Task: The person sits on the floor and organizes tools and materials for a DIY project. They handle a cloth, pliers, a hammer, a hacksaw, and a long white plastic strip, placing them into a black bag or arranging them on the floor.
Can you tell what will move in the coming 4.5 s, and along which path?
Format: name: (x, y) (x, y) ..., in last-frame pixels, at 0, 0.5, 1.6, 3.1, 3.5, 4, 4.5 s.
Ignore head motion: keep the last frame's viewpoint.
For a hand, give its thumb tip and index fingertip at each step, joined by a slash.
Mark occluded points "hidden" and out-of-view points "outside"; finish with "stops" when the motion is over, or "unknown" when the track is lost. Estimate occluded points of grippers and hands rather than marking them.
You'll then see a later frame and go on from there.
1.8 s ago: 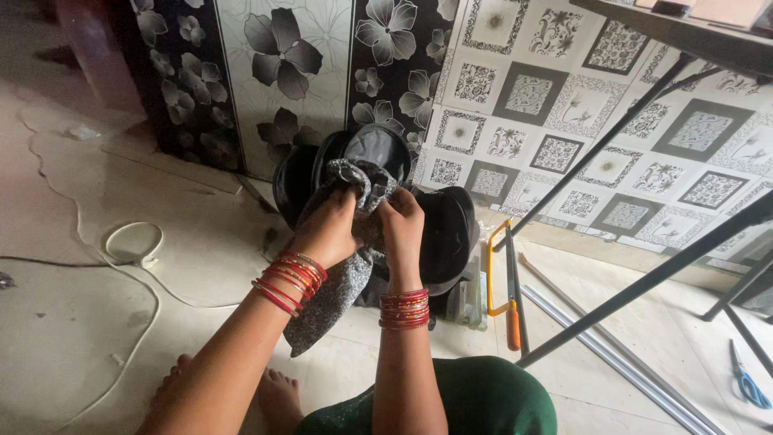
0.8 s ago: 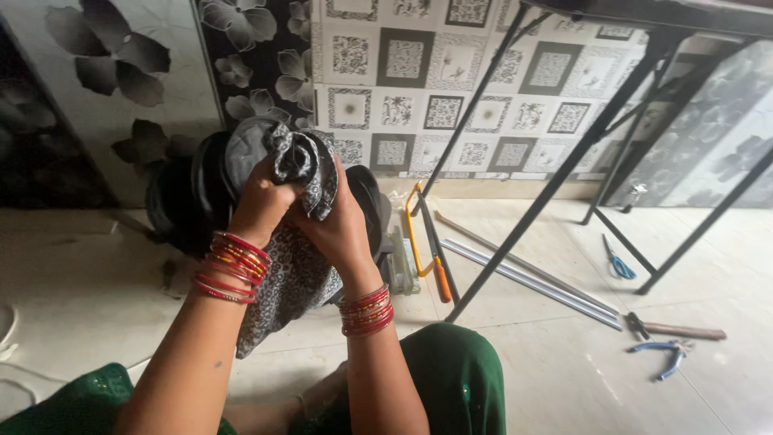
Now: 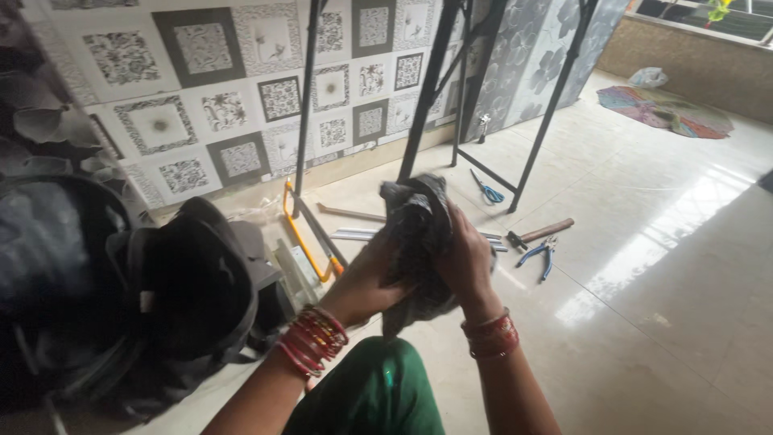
black-and-white patterned cloth: (417, 248) (535, 306) (500, 288) (485, 282) (493, 278) (511, 299) (519, 331)
blue-handled pliers: (542, 253) (542, 253) (535, 240) (510, 214) (513, 230) (518, 255) (502, 303)
wooden-handled hammer: (539, 233) (539, 233) (526, 224) (485, 241) (485, 241) (501, 231) (497, 284)
blue-handled scissors: (486, 188) (486, 188) (486, 188) (479, 178) (485, 186) (476, 224) (465, 288)
beige ribbed plastic strip: (368, 217) (368, 217) (368, 217) (368, 217) (368, 217) (397, 231) (398, 264)
silvery-white plastic strip: (368, 237) (368, 237) (368, 237) (368, 237) (368, 237) (436, 196) (408, 249)
left hand: (411, 285)/(408, 219) (493, 317)/(490, 274) (485, 337)/(479, 292) (476, 336)/(476, 293) (483, 326)/(480, 289) (487, 334)/(483, 293) (471, 349)/(468, 353)
right hand: (429, 237)/(445, 197) (488, 304)/(501, 276) (513, 244)/(512, 245) (489, 194)/(489, 194) (490, 198)/(488, 197) (485, 246)/(483, 248) (484, 312)/(481, 306)

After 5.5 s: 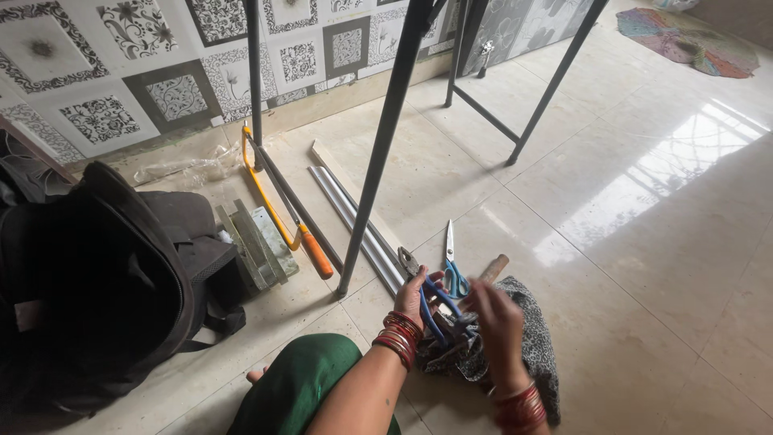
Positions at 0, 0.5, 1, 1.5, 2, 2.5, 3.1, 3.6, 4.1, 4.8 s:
blue-handled pliers: (429, 296) (440, 308) (374, 307) outside outside outside outside outside outside outside
wooden-handled hammer: (489, 273) (493, 277) (479, 252) outside outside outside outside outside outside hidden
left hand: (423, 264)/(438, 276) (445, 273)/(450, 274) (388, 293)/(414, 270) outside outside outside outside outside outside outside
right hand: (469, 288)/(465, 278) (475, 288)/(501, 287) (462, 264)/(471, 243) outside outside outside outside outside outside outside

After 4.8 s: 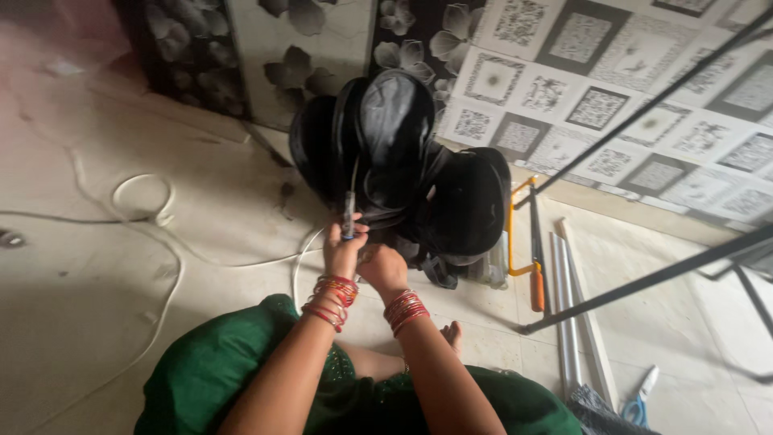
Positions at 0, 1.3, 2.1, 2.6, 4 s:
blue-handled pliers: (349, 224) (346, 284) (355, 320) (360, 286) (353, 269)
wooden-handled hammer: hidden (375, 291) (372, 301) (367, 307) (367, 307)
left hand: (364, 235)/(358, 218) (351, 262)/(348, 255) (368, 306)/(367, 299) (365, 276)/(367, 268) (351, 257)/(347, 252)
right hand: (360, 264)/(363, 261) (380, 302)/(380, 292) (381, 337)/(364, 317) (362, 300)/(371, 285) (362, 310)/(375, 275)

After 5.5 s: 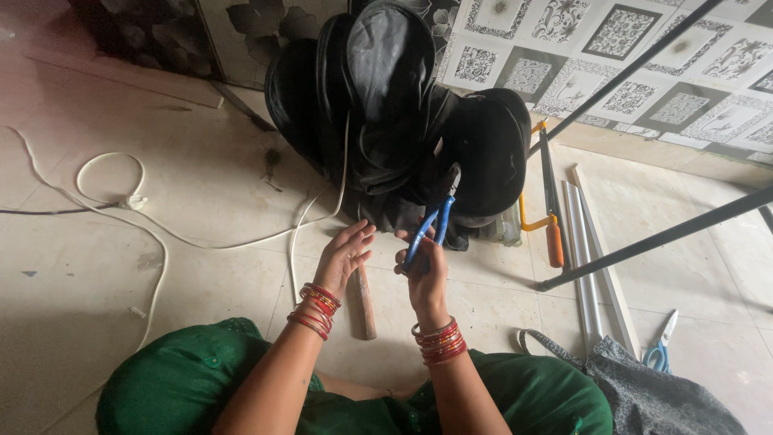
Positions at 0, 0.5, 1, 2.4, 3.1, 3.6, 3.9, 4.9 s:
blue-handled pliers: (438, 211) (443, 213) (450, 185) (383, 117) hidden hidden hidden hidden
wooden-handled hammer: (364, 288) (364, 288) (364, 288) (364, 288) (364, 288) (368, 272) (350, 278) (346, 260)
left hand: (359, 233)/(365, 222) (358, 234)/(365, 223) (356, 234)/(365, 223) (355, 231)/(364, 221) (330, 233)/(332, 231) (325, 245)/(326, 247) (308, 237)/(304, 227) (296, 219)/(300, 209)
right hand: (431, 240)/(419, 218) (434, 234)/(421, 213) (453, 199)/(433, 193) (393, 104)/(370, 115) (376, 200)/(364, 202) (365, 301)/(373, 287) (360, 306)/(354, 285) (363, 303)/(362, 271)

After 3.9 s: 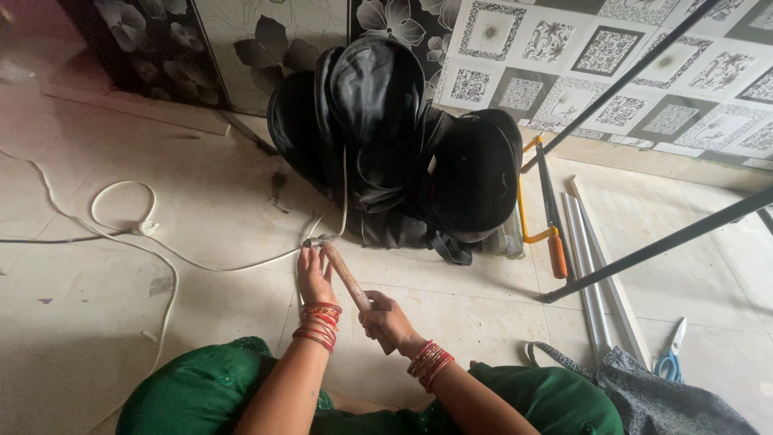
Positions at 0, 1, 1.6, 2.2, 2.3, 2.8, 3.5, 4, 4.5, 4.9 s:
wooden-handled hammer: (354, 290) (352, 274) (344, 265) (389, 146) (391, 140) (400, 140) stops
left hand: (314, 253)/(310, 244) (302, 235)/(307, 226) (294, 231)/(297, 222) (317, 232)/(317, 219) (320, 231)/(319, 218) (331, 231)/(329, 220) (348, 240)/(342, 224) (352, 244)/(347, 227) (357, 245)/(350, 230) (359, 247)/(351, 231)
right hand: (365, 318)/(359, 299) (368, 316)/(367, 285) (362, 302)/(365, 294) (382, 162)/(379, 168) (385, 145)/(378, 156) (422, 137)/(405, 141) (390, 132)/(384, 118) (401, 120)/(401, 113) (426, 129)/(428, 118) (413, 132)/(420, 123)

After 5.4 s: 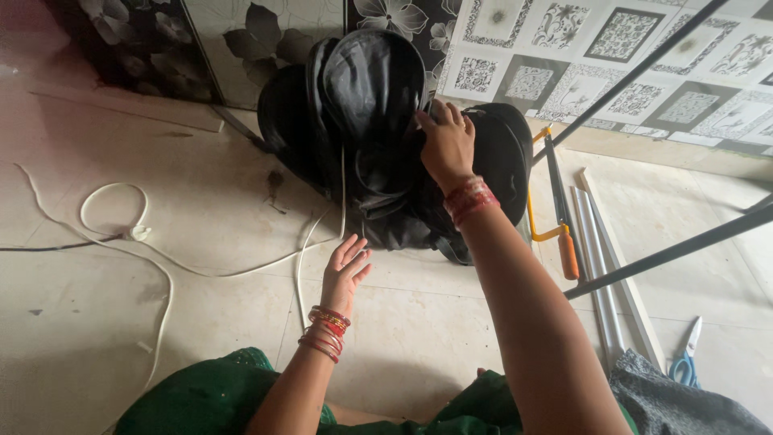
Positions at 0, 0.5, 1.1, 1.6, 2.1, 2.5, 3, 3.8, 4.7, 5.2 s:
beige ribbed plastic strip: (624, 268) (624, 268) (624, 268) (641, 263) (644, 255) (734, 265) (687, 293) (762, 346) (527, 333) (377, 177)
silvery-white plastic strip: (598, 273) (598, 273) (598, 273) (598, 273) (598, 273) (598, 273) (598, 273) (714, 258) outside (514, 130)
left hand: (364, 253)/(356, 234) (376, 266)/(370, 245) (428, 295)/(431, 273) (570, 319)/(576, 297) (610, 336)/(616, 318) (648, 345)/(647, 326) (627, 343)/(630, 336) (615, 388)/(612, 379) (334, 390)/(358, 362) (253, 383)/(272, 332)
right hand: (433, 135)/(419, 115) (552, 241)/(565, 228) (624, 337)/(623, 326) (616, 345)/(663, 351) (647, 332)/(645, 337) (700, 319)/(687, 312) (653, 321)/(628, 314) (676, 314)/(670, 324) (669, 298)/(671, 291) (421, 275)/(432, 249)

